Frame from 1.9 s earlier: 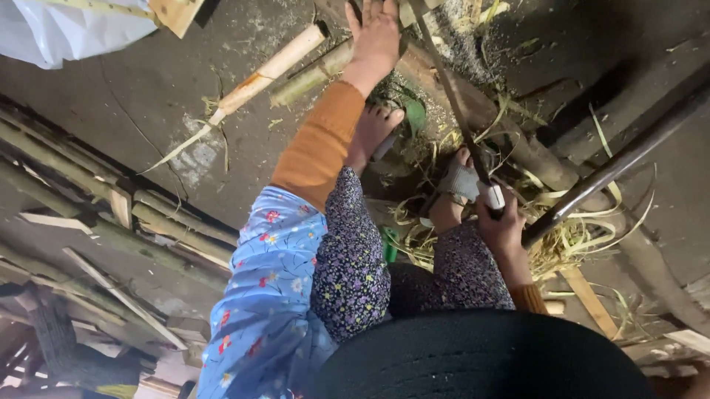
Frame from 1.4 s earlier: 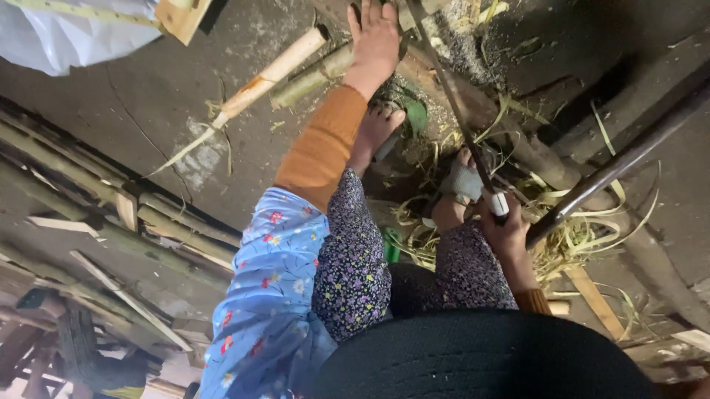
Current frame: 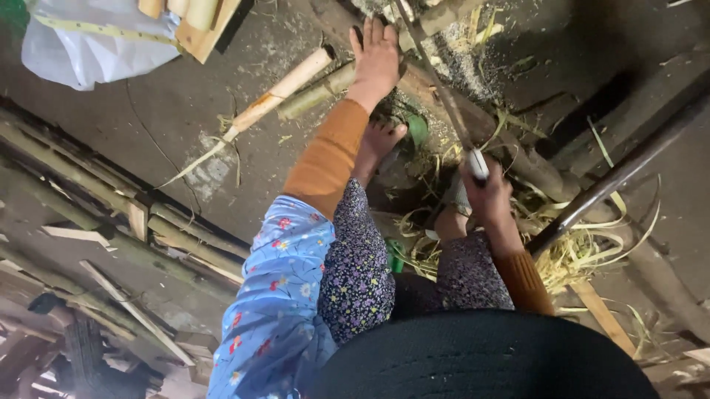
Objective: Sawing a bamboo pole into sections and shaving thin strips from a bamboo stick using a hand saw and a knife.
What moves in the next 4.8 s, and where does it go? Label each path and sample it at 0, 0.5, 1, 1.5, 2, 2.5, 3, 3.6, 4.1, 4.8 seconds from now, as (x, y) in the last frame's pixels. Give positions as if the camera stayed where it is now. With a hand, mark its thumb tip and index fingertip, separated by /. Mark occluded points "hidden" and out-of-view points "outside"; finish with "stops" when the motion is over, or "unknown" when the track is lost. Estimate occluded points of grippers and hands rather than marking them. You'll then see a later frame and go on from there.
hand saw with black and white handle: (446, 98) (441, 93) (438, 87) (442, 92) (442, 93) (449, 97) (451, 83) (453, 86) (468, 115) (463, 115)
long greenish bamboo pole: (419, 31) (415, 30) (417, 30) (415, 35) (417, 36) (424, 48) (413, 16) (411, 19) (414, 20) (354, 56)
left hand: (383, 61)/(386, 38) (390, 58)/(384, 36) (393, 60)/(386, 31) (399, 55)/(387, 35) (391, 53)/(388, 42) (404, 66)/(391, 38) (382, 38)/(386, 9) (385, 39)/outside (390, 44)/(396, 19) (395, 42)/(404, 8)
right hand: (465, 170)/(480, 162) (463, 161)/(474, 158) (460, 162)/(476, 148) (459, 162)/(472, 151) (461, 168)/(474, 155) (476, 177)/(491, 165) (469, 160)/(484, 144) (469, 162)/(480, 152) (483, 199)/(499, 185) (483, 197)/(501, 183)

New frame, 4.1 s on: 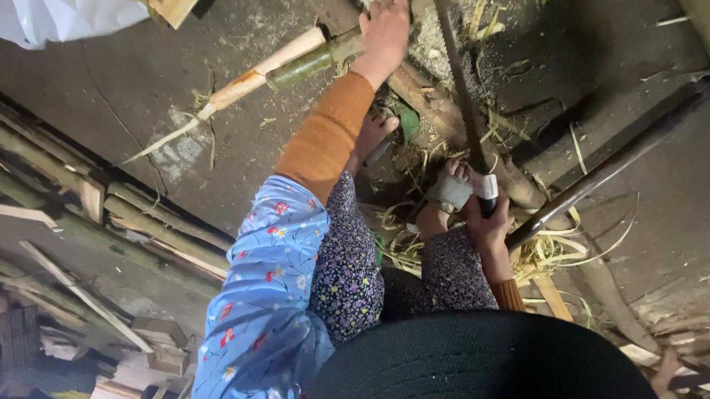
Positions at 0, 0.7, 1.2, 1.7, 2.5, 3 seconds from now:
hand saw with black and white handle: (466, 113) (461, 113) (461, 120) (464, 74) (467, 115) (463, 114)
long greenish bamboo pole: (417, 7) (351, 40) stops
left hand: (391, 30)/(399, 4) (396, 28)/outside (384, 38)/outside (397, 26)/(409, 2) (392, 32)/outside (400, 24)/(403, 5)
right hand: (474, 198)/(491, 186) (474, 196)/(494, 184) (474, 201)/(495, 190) (474, 154)/(486, 149) (476, 196)/(497, 184) (472, 195)/(493, 182)

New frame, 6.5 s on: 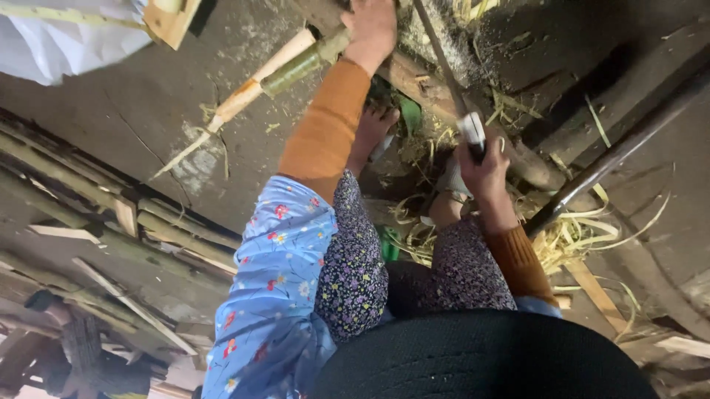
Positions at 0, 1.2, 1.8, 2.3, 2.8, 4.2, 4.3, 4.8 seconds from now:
hand saw with black and white handle: (445, 69) (458, 112) (452, 102) (459, 114) (453, 117) (442, 81) (439, 68) (438, 59)
right hand: (460, 145)/(478, 129) (477, 188)/(496, 174) (469, 179)/(484, 170) (478, 186)/(497, 170) (476, 190)/(492, 176) (460, 157)/(471, 151) (456, 150)/(467, 144) (456, 143)/(467, 142)

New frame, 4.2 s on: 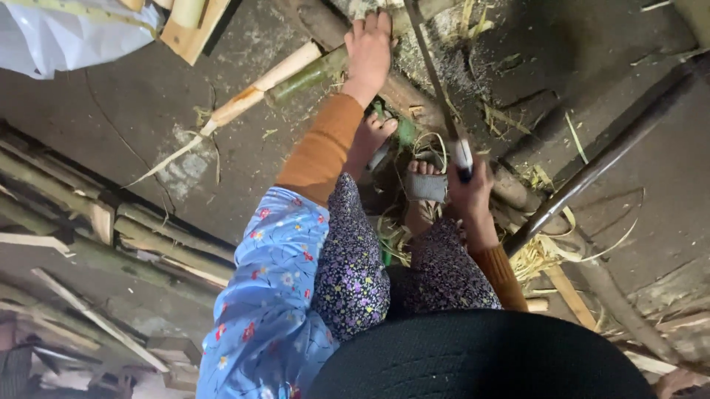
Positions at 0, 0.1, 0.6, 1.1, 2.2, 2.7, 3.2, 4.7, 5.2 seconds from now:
hand saw with black and white handle: (438, 89) (436, 76) (434, 67) (437, 70) (458, 121) (458, 117) (448, 117) (447, 85) (447, 85)
long greenish bamboo pole: (413, 13) (410, 13) (410, 19) (413, 22) (416, 29) (416, 25) (417, 25) (430, 19) (430, 19)
left hand: (378, 37)/(382, 21) (380, 39)/(381, 18) (381, 41)/(384, 20) (384, 45)/(386, 22) (392, 49)/(394, 35) (385, 42)/(382, 27) (375, 54)/(380, 32) unknown
right hand: (454, 164)/(465, 157) (451, 156)/(461, 151) (451, 149)/(461, 149) (449, 144)/(465, 137) (470, 191)/(484, 179) (472, 195)/(490, 179) (465, 194)/(480, 184) (311, 189)/(309, 167) (359, 196)/(362, 199)

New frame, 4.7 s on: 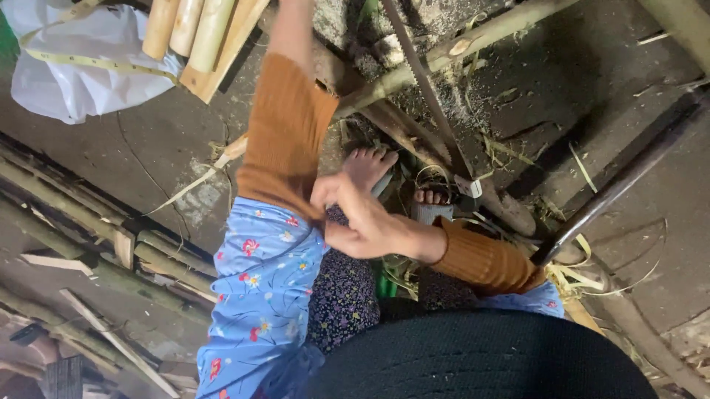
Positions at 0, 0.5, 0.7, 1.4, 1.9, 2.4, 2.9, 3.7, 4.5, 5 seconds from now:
hand saw with black and white handle: (440, 120) (440, 120) (440, 120) (440, 120) (440, 120) (440, 120) (442, 155) (427, 130) (442, 157) (448, 159)
long greenish bamboo pole: (417, 69) (417, 69) (417, 69) (417, 69) (417, 69) (417, 74) (418, 84) (415, 75) (410, 67) (411, 66)
right hand: (319, 221)/(317, 202) (363, 227)/(365, 230) (476, 186)/(488, 165) (642, 38)/(650, 39) (652, 117)/(643, 114) (456, 217)/(472, 200) (470, 236)/(485, 223) (451, 197)/(465, 182) (467, 226)/(484, 213) (468, 232)/(485, 218)

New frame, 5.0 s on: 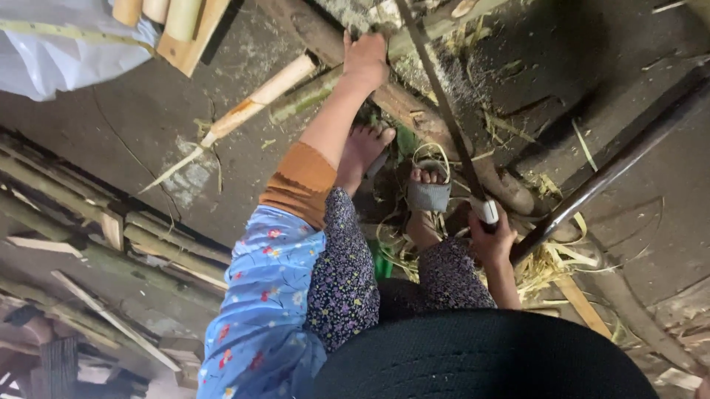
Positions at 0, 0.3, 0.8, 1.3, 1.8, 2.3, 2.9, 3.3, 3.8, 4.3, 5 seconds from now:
hand saw with black and white handle: (457, 139) (435, 80) (438, 93) (464, 145) (460, 144) (455, 135) (456, 135) (438, 91) (448, 127) (442, 109) (440, 105)
long greenish bamboo pole: (417, 33) (418, 32) (418, 36) (420, 36) (418, 33) (419, 34) (420, 34) (417, 38) (418, 38) (426, 54) (424, 45)
left hand: (374, 70)/(377, 59) (373, 69)/(378, 60) (369, 65)/(375, 58) (373, 65)/(378, 54) (378, 69)/(379, 62) (375, 69)/(379, 53) (380, 69)/(382, 58) (373, 68)/(379, 60) (375, 66)/(382, 57) (390, 80)/(385, 68) (406, 85)/(392, 34)
right hand: (471, 214)/(490, 200) (454, 157)/(469, 141) (457, 160)/(469, 146) (484, 209)/(495, 206) (479, 213)/(492, 209) (471, 203)/(482, 190) (474, 203)/(485, 191) (455, 165)/(466, 150) (462, 199)/(471, 192) (459, 184)/(474, 168) (455, 183)/(469, 163)

